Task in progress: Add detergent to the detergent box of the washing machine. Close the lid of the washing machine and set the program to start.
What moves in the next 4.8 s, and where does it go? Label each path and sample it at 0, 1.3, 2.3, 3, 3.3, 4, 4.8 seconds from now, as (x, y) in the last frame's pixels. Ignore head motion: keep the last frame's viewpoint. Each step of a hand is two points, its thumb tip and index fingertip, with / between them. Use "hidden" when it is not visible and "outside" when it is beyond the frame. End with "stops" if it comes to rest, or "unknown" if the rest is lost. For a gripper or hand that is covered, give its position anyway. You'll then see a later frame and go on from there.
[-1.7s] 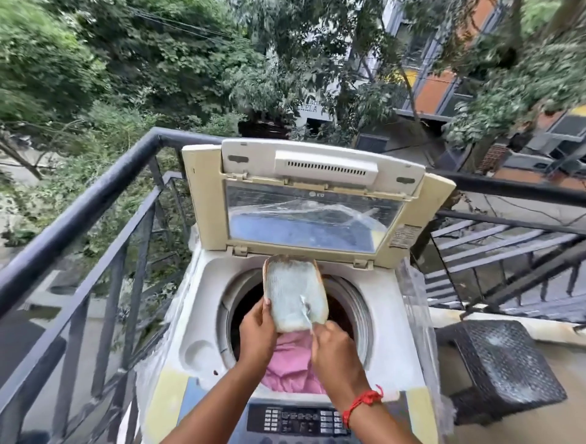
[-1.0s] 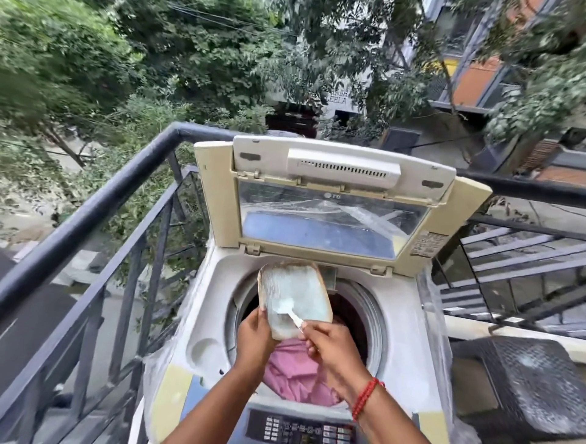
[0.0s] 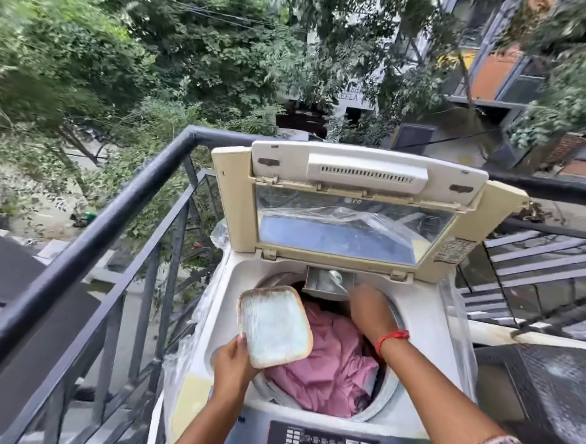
shallow square detergent dish: (275, 326) outside (573, 419) (578, 416) stops
metal spoon: (340, 284) outside (560, 419) (565, 415) stops
left hand: (246, 328)/(262, 344) outside (573, 407)/(558, 404) (581, 428)/(563, 397) (552, 403)/(529, 368) (366, 323)/(366, 289) (303, 333)/(316, 298)
right hand: (357, 304)/(352, 305) outside (580, 443)/outside outside outside/(581, 408) (415, 311)/(384, 326) (323, 330)/(331, 304)

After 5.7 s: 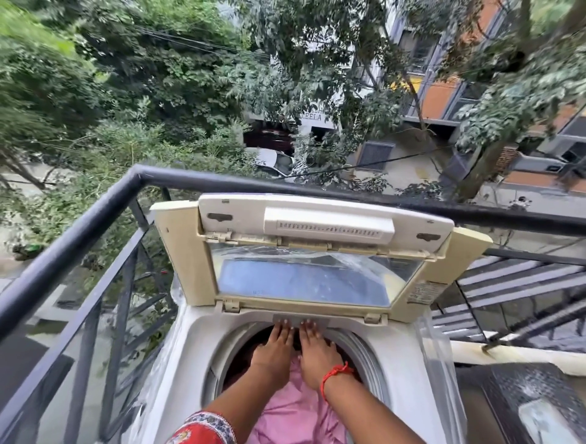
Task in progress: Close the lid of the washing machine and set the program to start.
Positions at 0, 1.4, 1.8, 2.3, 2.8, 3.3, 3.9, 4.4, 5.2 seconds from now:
grey detergent drawer: (299, 322) (317, 385) hidden hidden hidden hidden hidden hidden hidden
washing machine lid with window: (313, 265) (309, 306) (305, 384) (300, 395) (298, 401) stops
left hand: (282, 357)/(289, 323) (309, 337)/(305, 311) outside outside outside outside outside outside outside
right hand: (303, 353)/(303, 321) (366, 348)/(363, 321) outside outside outside outside outside outside outside

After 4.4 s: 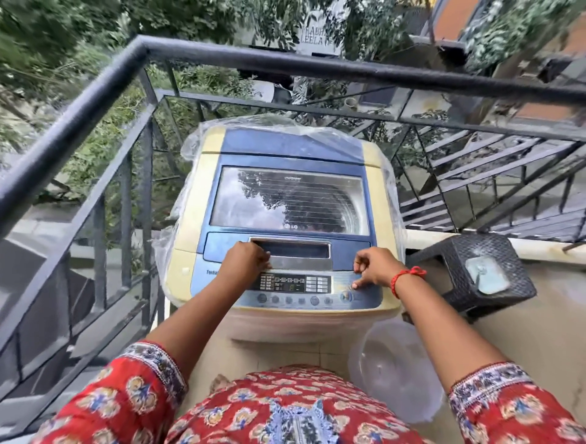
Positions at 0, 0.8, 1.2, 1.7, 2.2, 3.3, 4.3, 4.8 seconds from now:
left hand: (271, 259)/(267, 257) (271, 262)/(268, 256) (271, 261)/(266, 256) (270, 264)/(266, 256) (270, 263)/(265, 255) (280, 243)/(286, 252) (281, 230)/(296, 248) (276, 235)/(291, 252)
right hand: (353, 292)/(358, 275) (355, 292)/(359, 277) (355, 292)/(360, 277) (354, 292)/(359, 277) (342, 300)/(358, 276) (314, 241)/(299, 258) (312, 231)/(296, 254) (304, 230)/(290, 253)

